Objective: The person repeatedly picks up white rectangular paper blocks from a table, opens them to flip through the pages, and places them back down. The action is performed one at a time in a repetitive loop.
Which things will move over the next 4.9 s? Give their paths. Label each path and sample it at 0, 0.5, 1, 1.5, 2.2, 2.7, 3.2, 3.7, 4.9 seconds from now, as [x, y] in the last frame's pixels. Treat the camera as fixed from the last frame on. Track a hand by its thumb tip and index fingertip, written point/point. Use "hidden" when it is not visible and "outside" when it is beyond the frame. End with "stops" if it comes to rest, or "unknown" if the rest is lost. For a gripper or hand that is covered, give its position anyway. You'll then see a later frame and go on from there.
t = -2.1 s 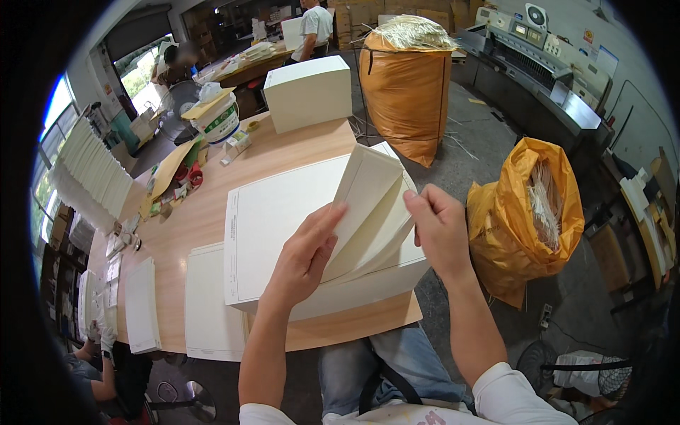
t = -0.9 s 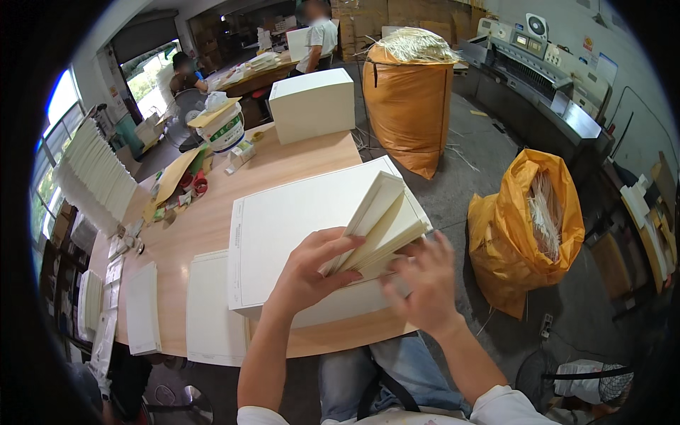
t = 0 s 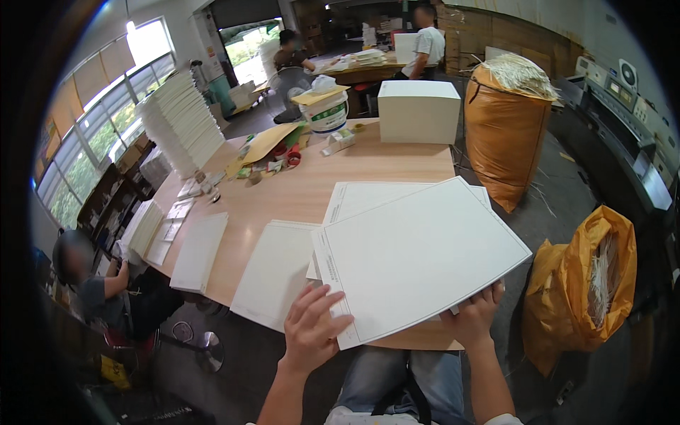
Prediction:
bundle of white printed sheets: [416, 258] [408, 259] [259, 242] [281, 267] stops
left hand: [337, 317]/[343, 309] [337, 306]/[348, 293] [245, 300]/[247, 287] [271, 308]/[274, 303] [280, 264]/[282, 263] [422, 265]/[433, 255] [425, 265]/[436, 253] [429, 295]/[437, 253] [429, 284]/[440, 244]
right hand: [441, 300]/[451, 282] [443, 298]/[454, 279] [444, 294]/[453, 272] [446, 294]/[455, 271] [507, 276]/[505, 272] [492, 282]/[511, 295] [494, 244]/[501, 267] [506, 230]/[506, 257] [503, 225]/[502, 253]

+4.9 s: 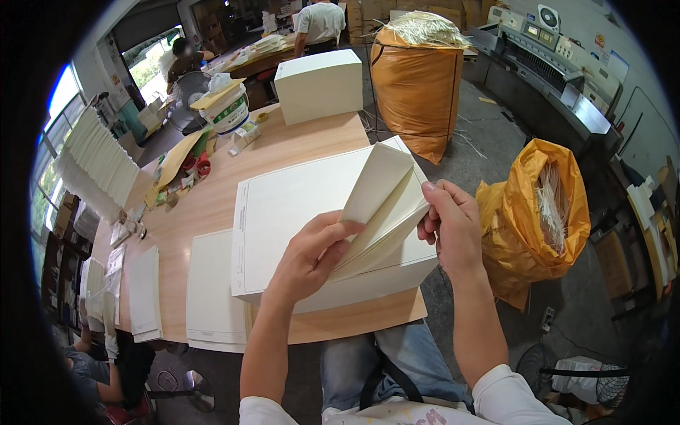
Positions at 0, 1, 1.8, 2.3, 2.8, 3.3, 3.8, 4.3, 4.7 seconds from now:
bundle of white printed sheets: [319, 208] [321, 207] [341, 209] [342, 240] [318, 256] [197, 265] [221, 286] stops
left hand: [361, 267]/[359, 221] [359, 268]/[363, 225] [298, 269]/[308, 241] [251, 323]/[239, 315] [247, 329]/[253, 310] [196, 336]/[193, 321] [223, 336]/[225, 328] stops
right hand: [427, 183]/[433, 214] [431, 184]/[435, 212] [369, 297]/[382, 268] [369, 283]/[373, 263] [375, 280]/[387, 262] [376, 277]/[385, 245] [382, 274]/[389, 243] stops

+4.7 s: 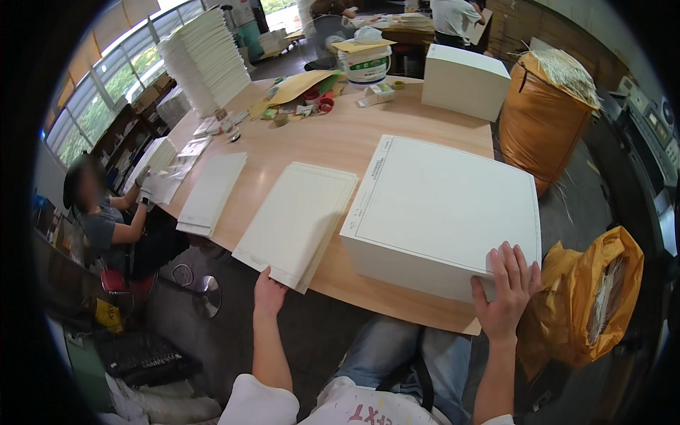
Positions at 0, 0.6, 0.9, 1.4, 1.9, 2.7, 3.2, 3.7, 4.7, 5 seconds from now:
bundle of white printed sheets: hidden [451, 197] [471, 204] [474, 197] [469, 192] [455, 193] [466, 194] [473, 195] [470, 195] [469, 203]
left hand: [270, 268]/[276, 262] [474, 233]/[485, 229] [475, 241]/[485, 236] [479, 276]/[493, 232] [478, 247]/[495, 222] [480, 247]/[492, 231] [476, 270]/[488, 235] [477, 260]/[497, 236] [473, 265]/[497, 234] [455, 273]/[495, 270]
right hand: [477, 278]/[494, 253] [532, 273]/[530, 284] [540, 258]/[545, 283] [552, 228]/[552, 255] [545, 226]/[539, 250] [548, 225]/[541, 254] [553, 223]/[548, 249] [553, 221]/[546, 248] [531, 266]/[536, 269] [459, 288]/[469, 267]

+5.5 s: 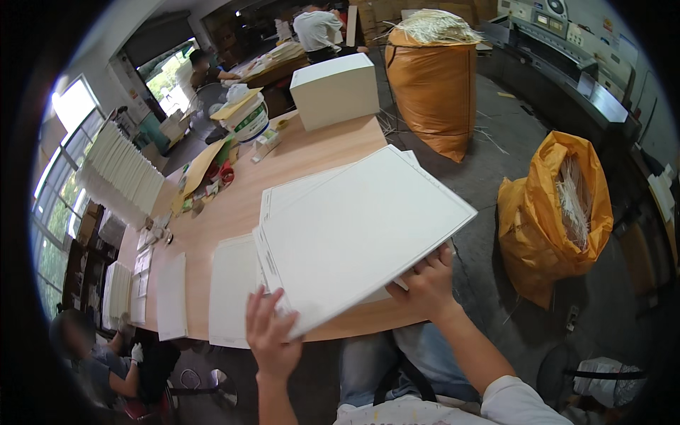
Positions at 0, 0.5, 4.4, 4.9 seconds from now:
bundle of white printed sheets: [359, 234] [306, 269] [231, 294] [231, 294]
left hand: [285, 318]/[288, 311] [291, 315]/[297, 299] unknown
right hand: [388, 279]/[392, 260] [393, 274]/[401, 254] [383, 279]/[382, 249] [368, 281]/[365, 251]

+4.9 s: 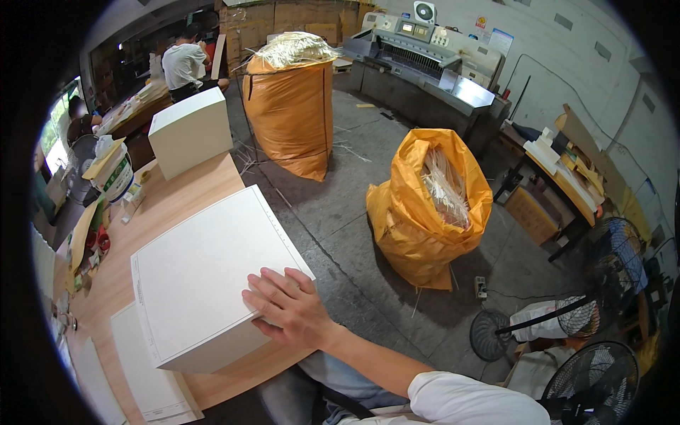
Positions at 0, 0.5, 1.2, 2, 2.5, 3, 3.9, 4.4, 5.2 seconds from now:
bundle of white printed sheets: hidden hidden [220, 258] [213, 257] [210, 256] [210, 257] [212, 257] [224, 258] [239, 283]
right hand: [258, 321]/[245, 293] [257, 322]/[244, 296] [316, 265]/[343, 273] [295, 224]/[306, 247] [293, 223]/[305, 247] [289, 220]/[304, 244] [305, 223]/[314, 254] [276, 321]/[270, 297] [286, 318]/[279, 295]

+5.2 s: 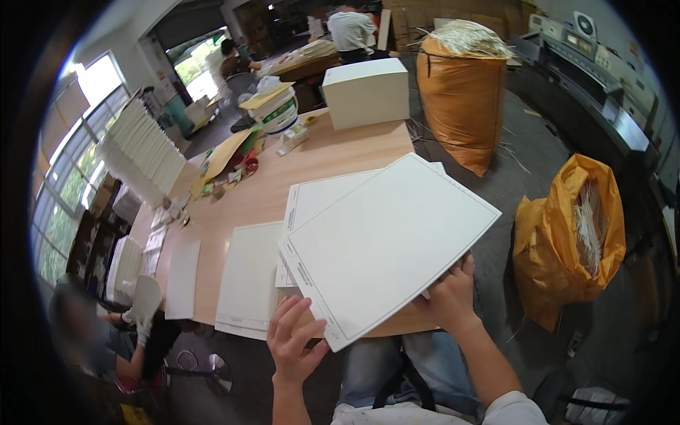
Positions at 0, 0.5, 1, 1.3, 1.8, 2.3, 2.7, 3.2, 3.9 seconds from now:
bundle of white printed sheets: [385, 244] [352, 262] [220, 273] [244, 282] [249, 277] stops
left hand: [318, 330]/[316, 318] [306, 316]/[313, 302] [233, 326]/[233, 316] [249, 325]/[252, 319] [234, 335]/[235, 342] [392, 251]/[401, 231] [392, 251]/[400, 238] [400, 275]/[404, 235] [400, 265]/[401, 228]
right hand: [411, 290]/[414, 268] [418, 286]/[421, 260] [423, 282]/[417, 252] [424, 283]/[418, 252] [483, 275]/[477, 267] [468, 258]/[477, 274] [452, 226]/[464, 249] [460, 211]/[462, 239] [451, 211]/[457, 239]

